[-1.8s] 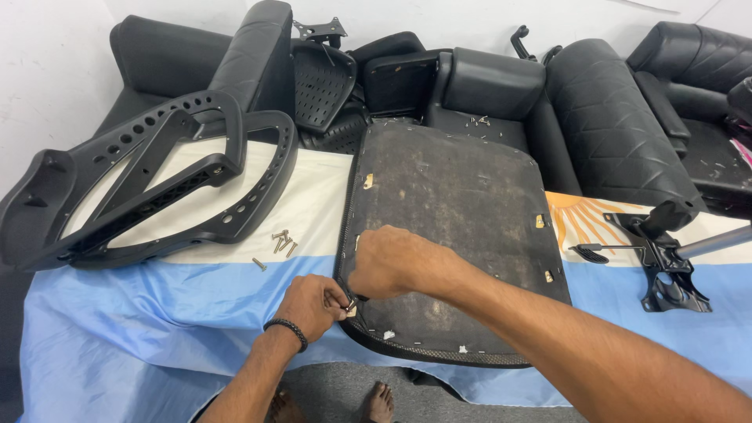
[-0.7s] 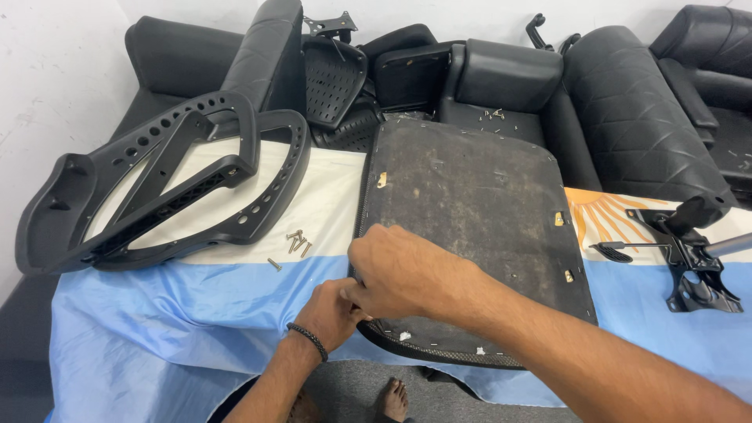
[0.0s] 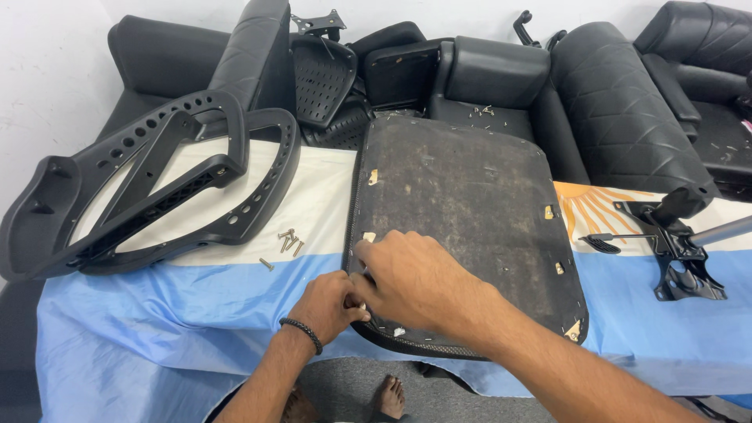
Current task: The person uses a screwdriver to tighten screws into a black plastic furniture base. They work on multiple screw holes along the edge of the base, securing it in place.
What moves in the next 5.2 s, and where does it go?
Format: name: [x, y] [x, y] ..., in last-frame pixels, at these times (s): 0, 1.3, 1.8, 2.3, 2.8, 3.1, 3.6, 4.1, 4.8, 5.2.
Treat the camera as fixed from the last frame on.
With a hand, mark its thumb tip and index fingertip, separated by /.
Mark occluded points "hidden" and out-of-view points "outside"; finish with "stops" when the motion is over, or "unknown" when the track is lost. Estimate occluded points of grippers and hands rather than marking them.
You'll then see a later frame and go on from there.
left hand: [365, 317]/[354, 308] [361, 319]/[351, 311] [362, 319]/[349, 310] [362, 319]/[347, 310] [359, 315]/[352, 307] [360, 316]/[353, 307] [356, 318]/[345, 311] [359, 318]/[347, 315] [353, 306]/[347, 305] [355, 308]/[354, 302]
right hand: [366, 284]/[381, 277] [368, 293]/[381, 272] [365, 291]/[379, 266] [368, 290]/[383, 267] [363, 274]/[388, 267] [345, 294]/[374, 268] [350, 280]/[384, 275] [347, 275]/[385, 275] [364, 296]/[374, 266] [363, 292]/[378, 264]

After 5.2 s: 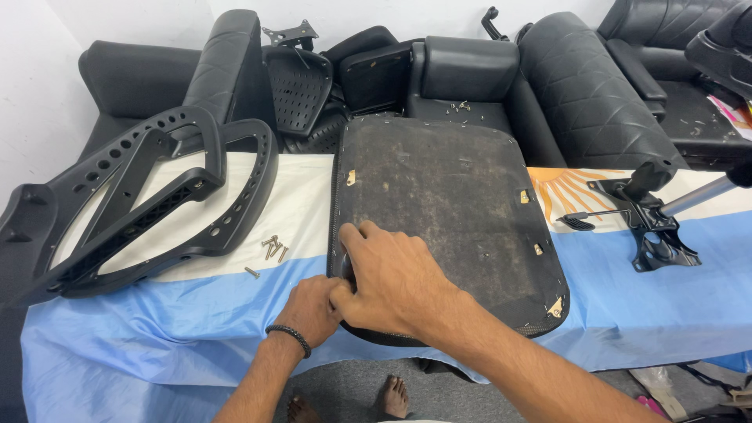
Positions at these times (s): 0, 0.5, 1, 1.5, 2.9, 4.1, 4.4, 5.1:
left hand: [346, 306]/[344, 300] [345, 307]/[341, 302] [348, 315]/[334, 315] [348, 314]/[334, 309] [346, 307]/[340, 305] [348, 315]/[337, 312] [348, 310]/[335, 308] [351, 316]/[341, 312]
right hand: [348, 287]/[361, 258] [338, 285]/[365, 273] [337, 274]/[366, 272] [341, 279]/[360, 272] [347, 292]/[364, 265] [337, 271]/[365, 268] [332, 287]/[366, 267] [337, 270]/[361, 264]

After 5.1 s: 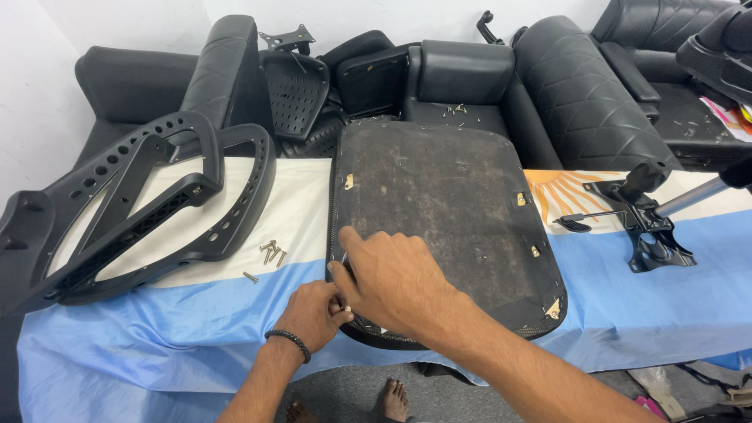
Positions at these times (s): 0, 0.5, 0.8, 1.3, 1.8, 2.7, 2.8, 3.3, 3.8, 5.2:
right hand: [335, 273]/[360, 267] [341, 284]/[360, 261] [335, 278]/[363, 270] [342, 280]/[361, 261] [343, 276]/[360, 256] [345, 286]/[361, 258] [349, 290]/[359, 257] [337, 289]/[361, 262] [336, 279]/[363, 264] [339, 282]/[358, 261]

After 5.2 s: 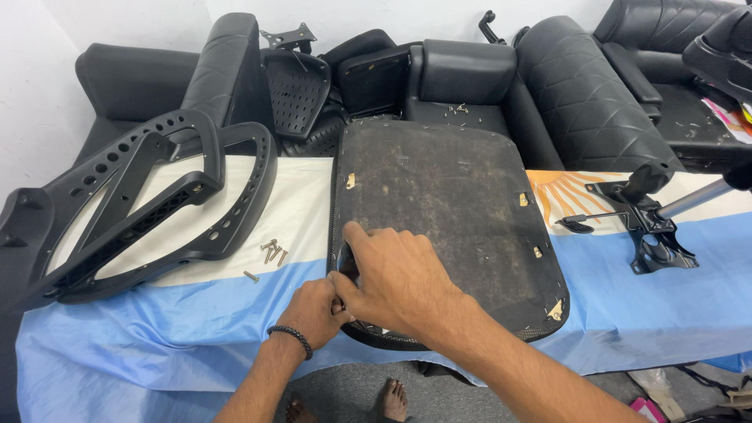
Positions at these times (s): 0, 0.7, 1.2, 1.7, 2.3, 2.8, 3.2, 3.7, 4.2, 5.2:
right hand: [342, 282]/[361, 261] [351, 285]/[364, 255] [344, 282]/[360, 255] [338, 273]/[366, 260] [342, 272]/[363, 257] [346, 275]/[361, 249] [342, 274]/[364, 263] [338, 269]/[365, 266] [349, 275]/[366, 259] [359, 286]/[358, 255]

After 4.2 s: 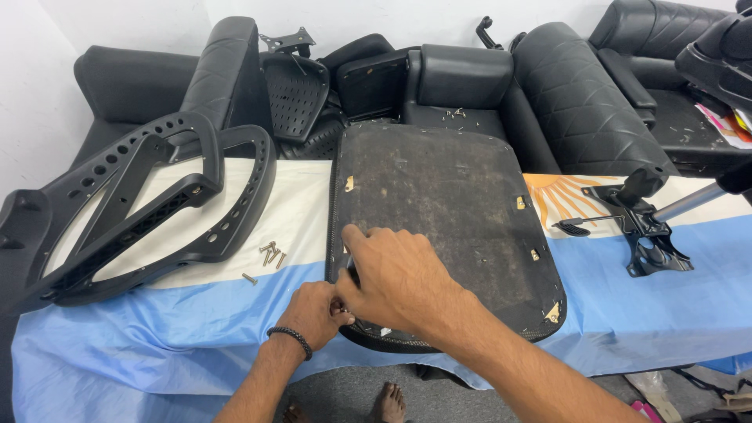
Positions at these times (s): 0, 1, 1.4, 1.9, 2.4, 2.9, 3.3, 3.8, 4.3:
right hand: [349, 276]/[365, 260] [358, 287]/[358, 256] [345, 276]/[353, 264] [351, 279]/[359, 257] [356, 286]/[358, 256] [350, 285]/[358, 253] [350, 289]/[355, 254] [344, 296]/[354, 258] [355, 305]/[355, 267]

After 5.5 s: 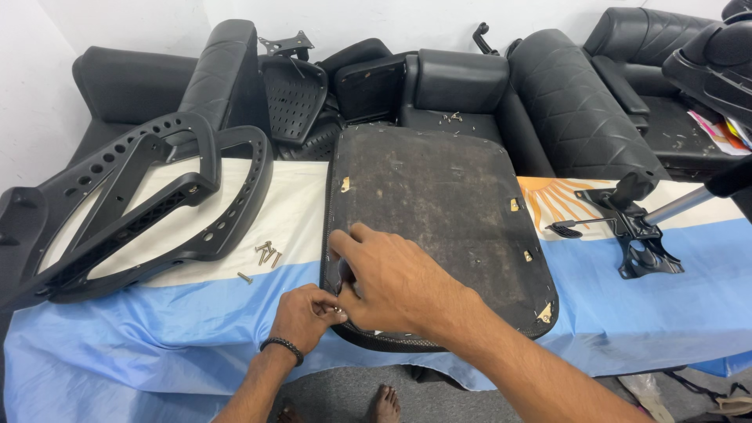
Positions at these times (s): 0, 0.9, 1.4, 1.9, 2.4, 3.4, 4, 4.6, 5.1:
left hand: [343, 319]/[339, 310] [344, 319]/[340, 310] [343, 320]/[340, 312] [342, 320]/[335, 313] [343, 322]/[340, 312] [344, 324]/[342, 316] [347, 329]/[341, 319] stops
right hand: [353, 290]/[349, 259] [347, 288]/[345, 262] [355, 296]/[349, 268] [340, 292]/[353, 254] [337, 296]/[357, 265] [335, 285]/[358, 265] [341, 288]/[354, 269] [334, 284]/[360, 268] [342, 275]/[365, 268]

